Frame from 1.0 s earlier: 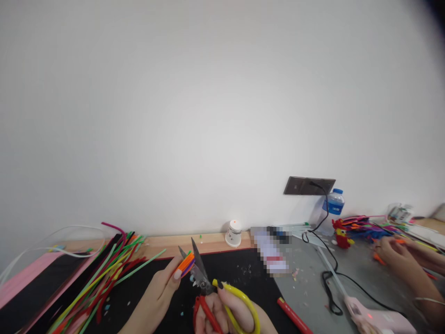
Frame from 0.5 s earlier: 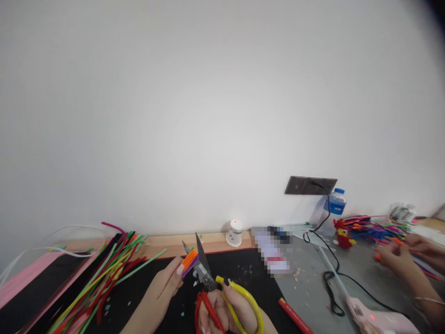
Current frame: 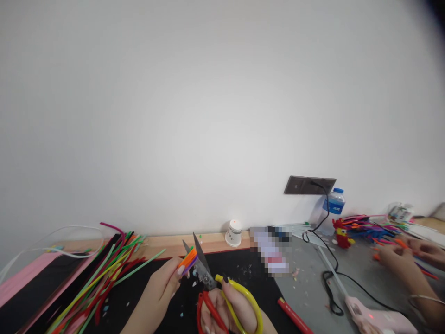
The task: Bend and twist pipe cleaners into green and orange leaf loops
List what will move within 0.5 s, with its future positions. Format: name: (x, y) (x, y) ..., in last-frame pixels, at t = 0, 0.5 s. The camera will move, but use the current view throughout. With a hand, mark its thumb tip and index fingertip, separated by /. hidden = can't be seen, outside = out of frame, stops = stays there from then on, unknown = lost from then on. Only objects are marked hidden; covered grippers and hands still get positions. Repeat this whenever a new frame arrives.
left hand: (184, 267)/(185, 282) (180, 267)/(187, 266)

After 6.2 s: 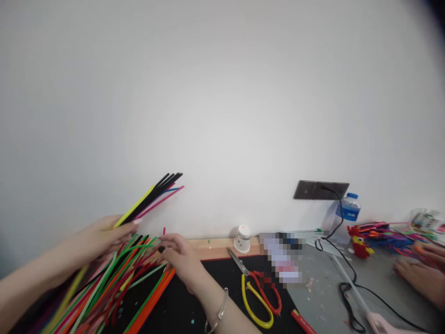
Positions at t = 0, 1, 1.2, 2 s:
multicolored pipe cleaner bundle: hidden (204, 256) (203, 267) (192, 272)
black pipe cleaners: hidden (198, 245) (199, 255) (184, 268)
yellow pipe cleaner: hidden (197, 262) (204, 274) (212, 279)
right hand: (162, 255)/(159, 242) (215, 295)/(204, 295) (213, 303)/(204, 302) (213, 302)/(213, 313)

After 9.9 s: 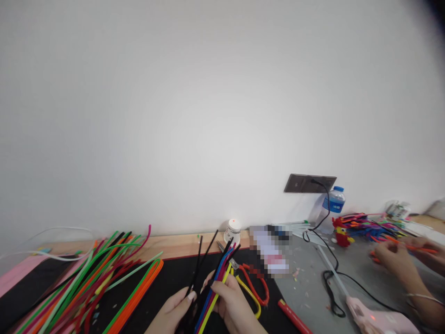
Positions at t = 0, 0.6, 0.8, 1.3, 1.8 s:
multicolored pipe cleaner bundle: (215, 287) (232, 283) stops
black pipe cleaners: (195, 280) (186, 275) (183, 272) (205, 282) (195, 279)
yellow pipe cleaner: (216, 297) (231, 293) (232, 293) (228, 298) (229, 298)
left hand: (199, 292)/(205, 289) (185, 280)/(188, 293) (184, 278)/(190, 291) (201, 298)/(202, 320) (195, 290)/(192, 307)
right hand: (210, 282)/(210, 280) (230, 261)/(228, 264) (228, 261)/(224, 264) (216, 267)/(218, 279) (222, 264)/(223, 272)

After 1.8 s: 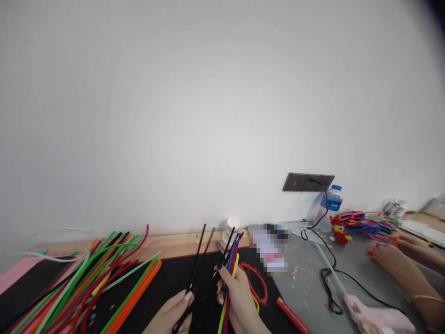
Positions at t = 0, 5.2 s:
multicolored pipe cleaner bundle: (229, 281) (207, 292)
yellow pipe cleaner: (227, 297) (204, 298)
left hand: (192, 290)/(191, 307) (198, 294)/(199, 299)

